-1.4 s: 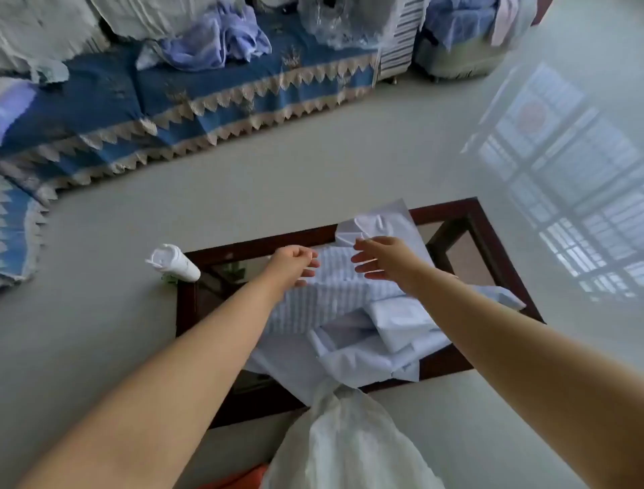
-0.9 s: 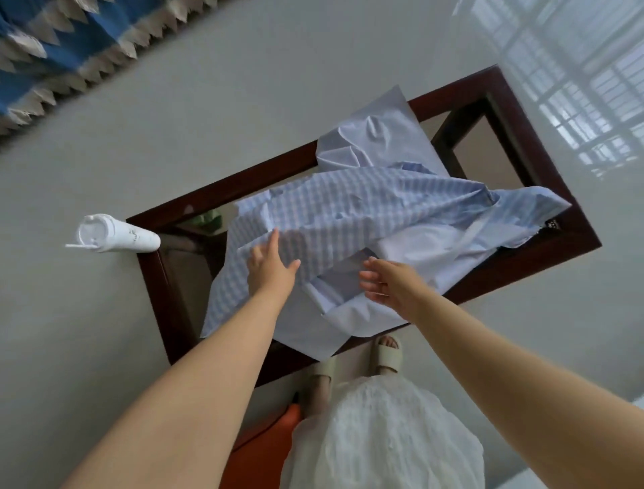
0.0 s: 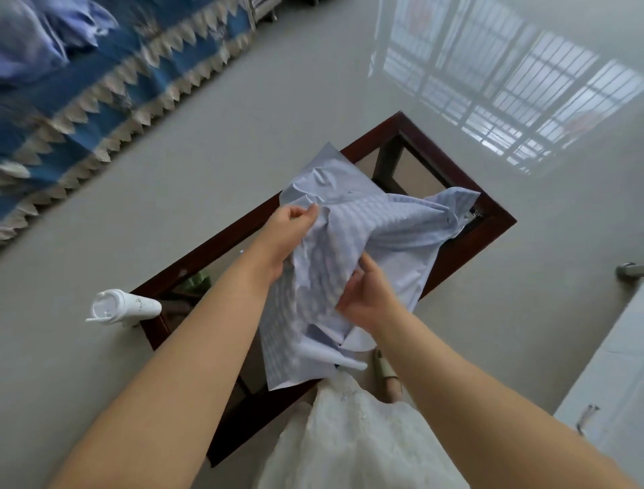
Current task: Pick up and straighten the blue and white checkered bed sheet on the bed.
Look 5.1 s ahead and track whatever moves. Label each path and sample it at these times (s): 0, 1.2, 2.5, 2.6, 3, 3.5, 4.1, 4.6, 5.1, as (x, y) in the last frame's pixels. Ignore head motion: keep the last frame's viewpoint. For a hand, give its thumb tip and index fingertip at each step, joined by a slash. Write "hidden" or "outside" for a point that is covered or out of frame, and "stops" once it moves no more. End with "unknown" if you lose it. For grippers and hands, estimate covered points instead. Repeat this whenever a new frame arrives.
blue and white checkered bed sheet: (337, 252) (618, 452) outside outside outside outside (637, 467) (619, 447) (610, 459)
left hand: (318, 206)/(316, 214) outside outside outside outside outside (625, 458)/(637, 479) outside outside
right hand: (342, 242)/(324, 253) outside outside outside outside outside outside outside outside

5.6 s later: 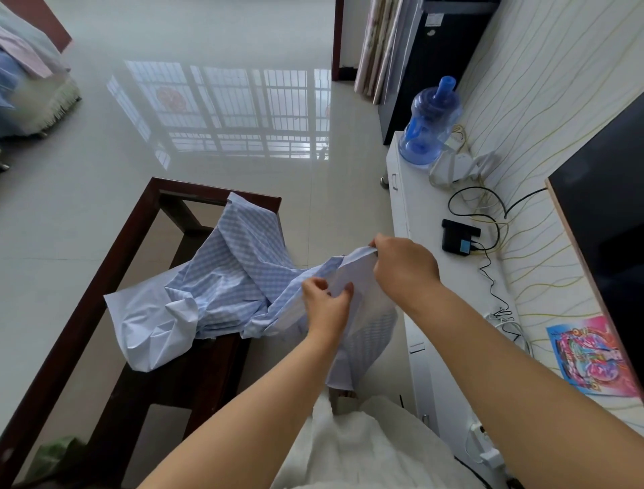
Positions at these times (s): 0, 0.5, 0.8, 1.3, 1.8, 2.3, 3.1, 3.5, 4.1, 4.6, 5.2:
blue and white checkered bed sheet: (272, 287) (346, 288) (385, 295) (393, 304) (422, 279) (424, 305) (431, 304) (461, 307) (444, 286) (385, 263) (354, 315)
left hand: (349, 284)/(330, 282) (299, 271)/(305, 281) (376, 206)/(355, 233) (407, 250)/(390, 234) (313, 279)/(321, 281) (417, 208)/(408, 211) (361, 263)/(368, 271) (399, 280)/(400, 281) (365, 256)/(349, 258) (300, 179)/(290, 207) (345, 253)/(364, 231)
right hand: (390, 252)/(378, 244) (513, 184)/(494, 173) (450, 247)/(466, 206) (441, 219)/(439, 225) (550, 160)/(543, 169) (435, 228)/(434, 165) (449, 195)/(445, 190) (517, 196)/(511, 194) (601, 188)/(607, 195) (529, 208)/(539, 180) (370, 227)/(369, 219)

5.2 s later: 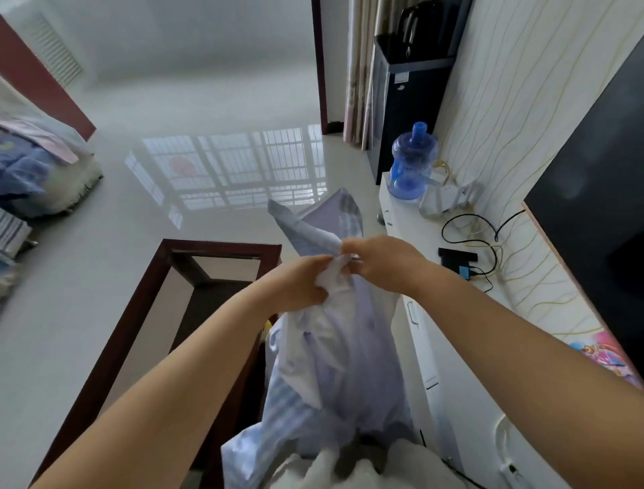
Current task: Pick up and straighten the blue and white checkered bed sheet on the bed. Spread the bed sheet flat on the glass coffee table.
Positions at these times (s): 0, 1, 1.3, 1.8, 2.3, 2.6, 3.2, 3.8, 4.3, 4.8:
blue and white checkered bed sheet: (337, 348) (350, 299) (341, 301) (337, 318) (355, 341) (359, 340) (357, 331) (339, 358) (344, 352) (329, 369)
left hand: (323, 291)/(340, 269) (269, 313)/(265, 321) (239, 245)/(241, 249) (261, 264)/(269, 261) (324, 233)/(333, 226) (369, 303)/(358, 275) (349, 289)/(349, 291) (362, 306)/(340, 305) (341, 297)/(373, 295) (346, 298)/(359, 298)
right hand: (342, 265)/(341, 258) (398, 200)/(398, 201) (402, 213)/(404, 209) (377, 238)/(375, 229) (334, 293)/(348, 302) (350, 296)/(366, 298) (409, 301)/(414, 287) (372, 284)/(373, 291) (361, 244)/(367, 251) (346, 257)/(335, 253)

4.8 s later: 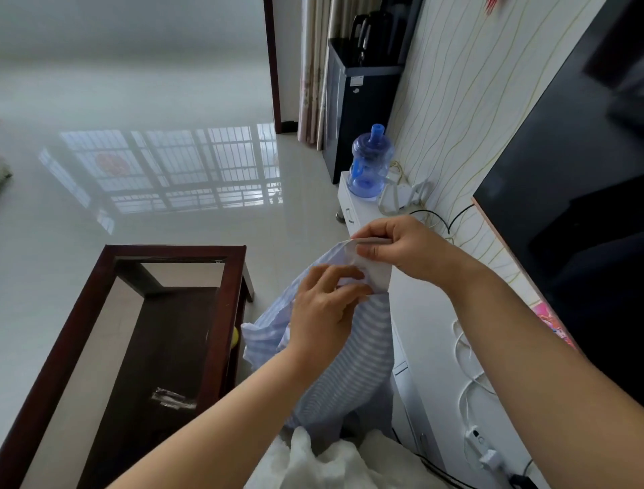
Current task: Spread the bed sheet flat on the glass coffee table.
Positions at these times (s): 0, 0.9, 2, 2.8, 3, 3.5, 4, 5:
blue and white checkered bed sheet: (347, 358) (341, 342) (308, 294) (302, 316) (304, 320) (315, 320) (310, 324) (323, 331)
left hand: (355, 288)/(366, 287) (338, 272)/(346, 269) (306, 164)/(312, 160) (310, 190)/(321, 187) (313, 202)/(319, 195) (311, 212)/(319, 206) (302, 231)/(294, 231) (299, 242)/(292, 253)
right hand: (356, 247)/(348, 243) (392, 251)/(397, 266) (364, 195)/(370, 194) (377, 222)/(335, 248) (378, 199)/(332, 215) (371, 194)/(361, 197) (365, 189)/(366, 190) (368, 188)/(366, 195)

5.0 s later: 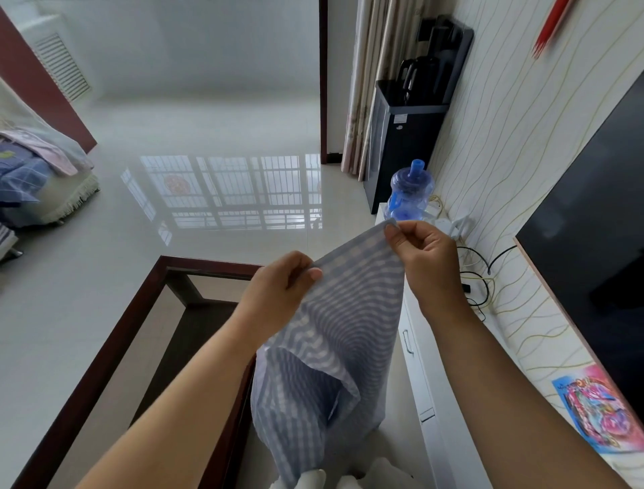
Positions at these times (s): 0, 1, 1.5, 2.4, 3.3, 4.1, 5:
blue and white checkered bed sheet: (332, 358) (350, 328) (352, 323) (356, 302) (327, 298) (332, 310) (329, 348)
left hand: (318, 270)/(311, 280) (314, 301)/(313, 322) (302, 327)/(308, 342) (296, 212)/(295, 204) (299, 173)/(279, 182) (260, 196)/(252, 205) (342, 208)/(334, 218)
right hand: (386, 225)/(383, 232) (398, 175)/(398, 178) (416, 160)/(414, 161) (528, 150)/(528, 149) (497, 179)/(494, 187) (447, 204)/(442, 216) (345, 242)/(342, 247)

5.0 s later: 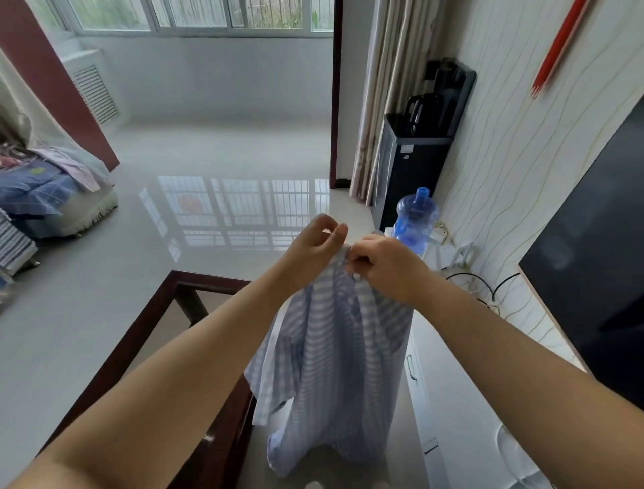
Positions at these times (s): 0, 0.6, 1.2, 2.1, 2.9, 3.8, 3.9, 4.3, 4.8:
blue and white checkered bed sheet: (332, 358) (360, 335) (371, 312) (356, 312) (354, 324) (331, 323) (330, 325) (333, 316) (346, 298)
left hand: (348, 228)/(340, 237) (291, 306)/(281, 322) (259, 301)/(261, 304) (243, 284)/(240, 294) (237, 305)/(239, 303) (236, 219)/(230, 222) (203, 238)/(195, 245) (194, 207)/(185, 209) (193, 185)/(173, 185)
right hand: (350, 259)/(347, 264) (396, 209)/(394, 208) (435, 196)/(432, 198) (467, 202)/(454, 204) (489, 211)/(482, 213) (489, 246)/(481, 255) (499, 242)/(489, 247) (486, 220)/(481, 226) (509, 194)/(504, 195)

